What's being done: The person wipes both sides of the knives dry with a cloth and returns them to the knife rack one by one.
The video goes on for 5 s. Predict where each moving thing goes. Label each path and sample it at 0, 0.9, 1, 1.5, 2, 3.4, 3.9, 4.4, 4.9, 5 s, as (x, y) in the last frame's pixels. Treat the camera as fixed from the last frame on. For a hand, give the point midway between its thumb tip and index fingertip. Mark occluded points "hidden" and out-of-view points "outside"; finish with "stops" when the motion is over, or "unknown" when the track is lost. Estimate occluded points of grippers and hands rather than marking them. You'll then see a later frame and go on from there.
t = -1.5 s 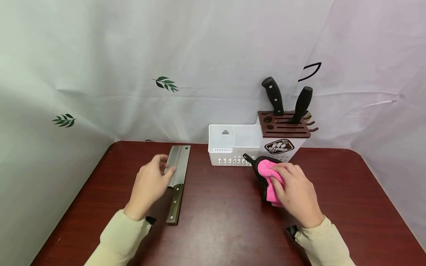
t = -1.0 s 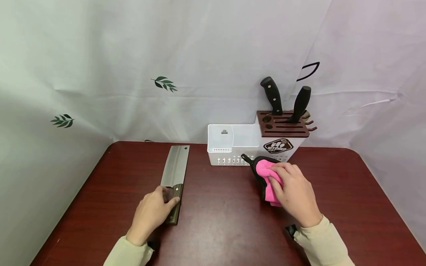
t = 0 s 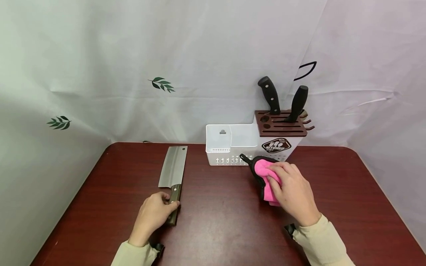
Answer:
cleaver with olive wooden handle: (175, 179) (173, 176) (173, 176) (171, 173) (173, 172) (206, 189) (217, 197) (228, 203) stops
pink cloth with black trim: (267, 178) (267, 179) (267, 179) (267, 178) (268, 176) (269, 171) (267, 172) (264, 181) (254, 188) (250, 190)
left hand: (170, 203) (167, 199) (167, 199) (165, 198) (166, 199) (190, 223) (199, 231) (210, 237) (215, 234) (215, 233)
right hand: (267, 175) (267, 174) (267, 174) (267, 174) (268, 172) (269, 168) (267, 169) (261, 174) (249, 184) (244, 187)

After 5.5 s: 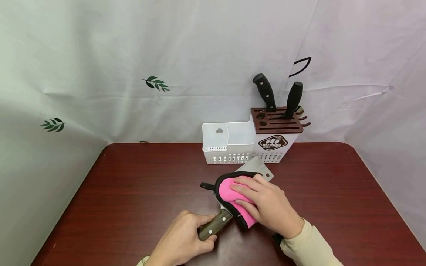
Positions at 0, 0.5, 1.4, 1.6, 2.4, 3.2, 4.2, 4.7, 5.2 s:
pink cloth with black trim: (238, 197) (240, 199) (256, 186) (259, 183) (262, 178) (240, 195) (250, 191) (260, 183) (266, 174)
left hand: (215, 232) (213, 232) (211, 232) (211, 234) (210, 243) (215, 241) (211, 232) stops
right hand: (229, 196) (233, 201) (253, 185) (256, 180) (260, 174) (234, 195) (247, 191) (257, 180) (266, 170)

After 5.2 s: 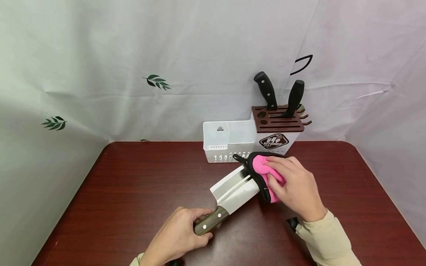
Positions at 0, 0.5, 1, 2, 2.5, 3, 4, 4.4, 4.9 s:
cleaver with olive wooden handle: (227, 200) (223, 196) (220, 193) (220, 193) (220, 194) (223, 195) stops
pink cloth with black trim: (267, 173) (275, 165) (279, 161) (278, 161) (276, 162) (271, 164) (264, 169) (255, 178) (243, 188)
left hand: (210, 231) (209, 226) (203, 224) (204, 222) (203, 223) (205, 224) (211, 227) stops
right hand: (266, 169) (278, 160) (283, 158) (282, 158) (279, 158) (272, 159) (262, 165) (251, 174) (238, 187)

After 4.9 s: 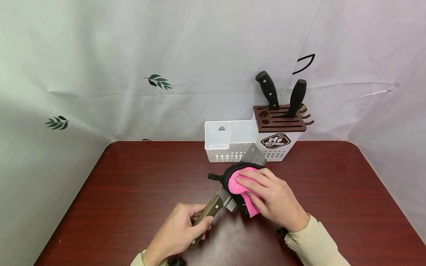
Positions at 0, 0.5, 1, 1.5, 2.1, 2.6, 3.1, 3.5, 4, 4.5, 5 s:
pink cloth with black trim: (244, 188) (240, 195) (244, 194) (253, 187) (263, 176) (263, 173) (254, 179) (245, 190) (247, 196) (258, 190) (269, 180)
right hand: (239, 187) (235, 197) (241, 198) (250, 188) (262, 174) (261, 170) (249, 177) (239, 191) (243, 200) (252, 193) (267, 179)

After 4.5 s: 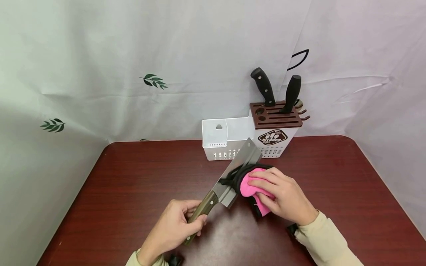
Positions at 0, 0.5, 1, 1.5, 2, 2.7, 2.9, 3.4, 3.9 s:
cleaver with olive wooden handle: (221, 191) (219, 192) (216, 194) (211, 179) (205, 157) (217, 123) (221, 116) (234, 108) (254, 94)
pink cloth with black trim: (255, 187) (266, 176) (280, 169) (283, 168) (284, 167) (306, 167) (314, 167) (326, 161) (323, 159)
left hand: (206, 220) (201, 222) (194, 217) (180, 199) (167, 170) (175, 120) (179, 110) (200, 97) (233, 67)
right hand: (250, 189) (264, 175) (281, 164) (284, 162) (286, 162) (309, 163) (317, 163) (328, 156) (326, 153)

